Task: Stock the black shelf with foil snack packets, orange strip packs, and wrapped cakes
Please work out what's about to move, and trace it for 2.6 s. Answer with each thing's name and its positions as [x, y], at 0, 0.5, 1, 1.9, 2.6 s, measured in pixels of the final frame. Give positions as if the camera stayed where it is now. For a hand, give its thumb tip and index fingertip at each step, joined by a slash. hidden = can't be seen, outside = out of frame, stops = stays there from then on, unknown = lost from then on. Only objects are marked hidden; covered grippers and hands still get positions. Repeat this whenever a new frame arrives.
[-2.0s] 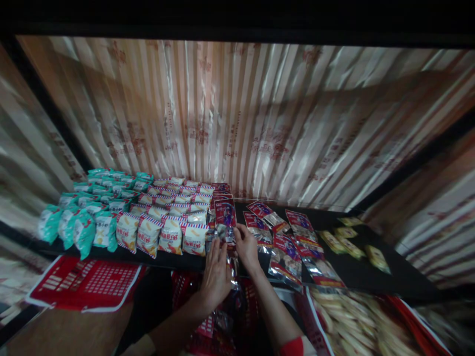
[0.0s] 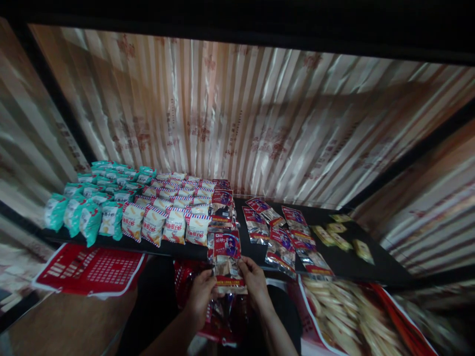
red and purple foil snack packet: [229, 262] [225, 255] [222, 250] [222, 252] [222, 260]
right hand: [239, 260]/[237, 261] [235, 252]/[237, 252] [232, 244]/[233, 242] [232, 251]/[234, 244] [233, 288]/[232, 283]

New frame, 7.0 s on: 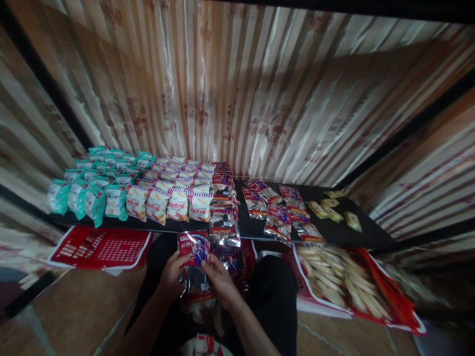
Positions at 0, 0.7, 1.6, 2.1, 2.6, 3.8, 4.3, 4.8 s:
red and purple foil snack packet: [195, 265] [222, 254] [225, 246] [225, 236] [225, 233] [223, 226] stops
left hand: [193, 258]/[194, 254] [220, 239]/[217, 235] [220, 238]/[215, 241] [219, 232]/[215, 235] [220, 228]/[216, 231] [219, 223]/[214, 230] [216, 226]/[214, 228] [215, 227]/[214, 223]

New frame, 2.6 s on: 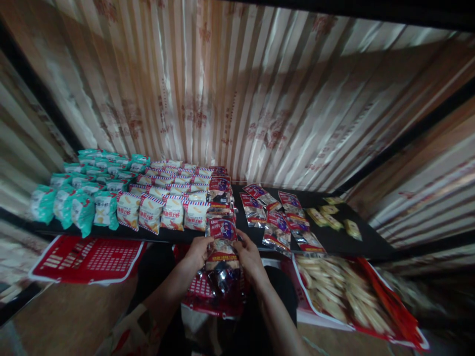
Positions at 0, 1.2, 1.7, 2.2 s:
left hand: [216, 238]/[212, 242] [215, 234]/[210, 241] [212, 236]/[210, 238] [211, 237]/[210, 232]

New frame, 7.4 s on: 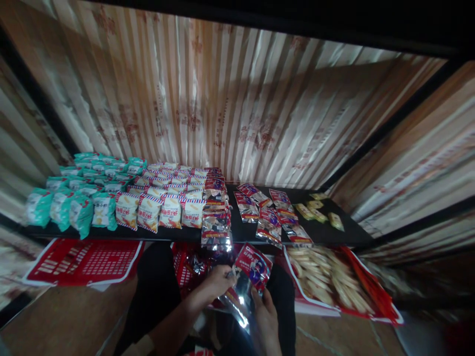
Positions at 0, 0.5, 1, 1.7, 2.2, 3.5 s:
red and purple foil snack packet: [246, 284] [243, 259] [227, 221] [217, 204] stops
left hand: [238, 280]/[235, 283] [232, 261]/[234, 264] [215, 239]/[214, 223] [217, 237]/[218, 219] [216, 236]/[217, 219] [231, 263]/[236, 249]
right hand: [252, 286]/[255, 283] [253, 262]/[250, 257] unknown

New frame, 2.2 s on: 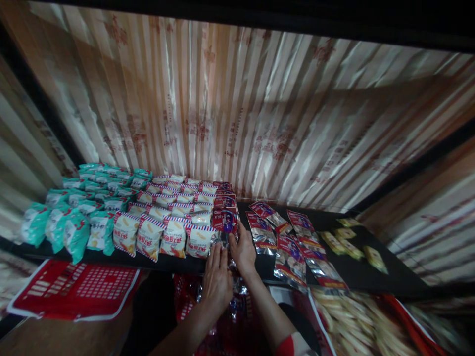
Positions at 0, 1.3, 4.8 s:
left hand: [225, 273]/[225, 250] [243, 320]/[250, 298] [229, 328]/[225, 323]
right hand: [234, 234]/[238, 221] [254, 296]/[250, 280] [253, 322]/[246, 320]

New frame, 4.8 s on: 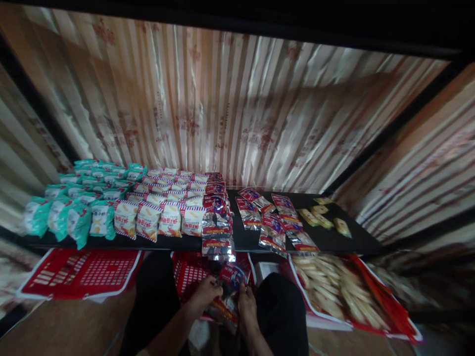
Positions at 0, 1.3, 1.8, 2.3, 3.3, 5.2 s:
red and purple foil snack packet: [227, 294] [256, 279] [239, 236] [233, 216] [222, 188] [218, 189]
left hand: [223, 290]/[219, 286] [244, 280]/[241, 263] [230, 242]/[225, 227] [225, 224]/[222, 212] [224, 196]/[223, 190] unknown
right hand: [243, 281]/[238, 283] [272, 268]/[266, 272] [250, 244]/[253, 238] [242, 222]/[247, 212] [227, 186]/[224, 189] [219, 181]/[219, 184]

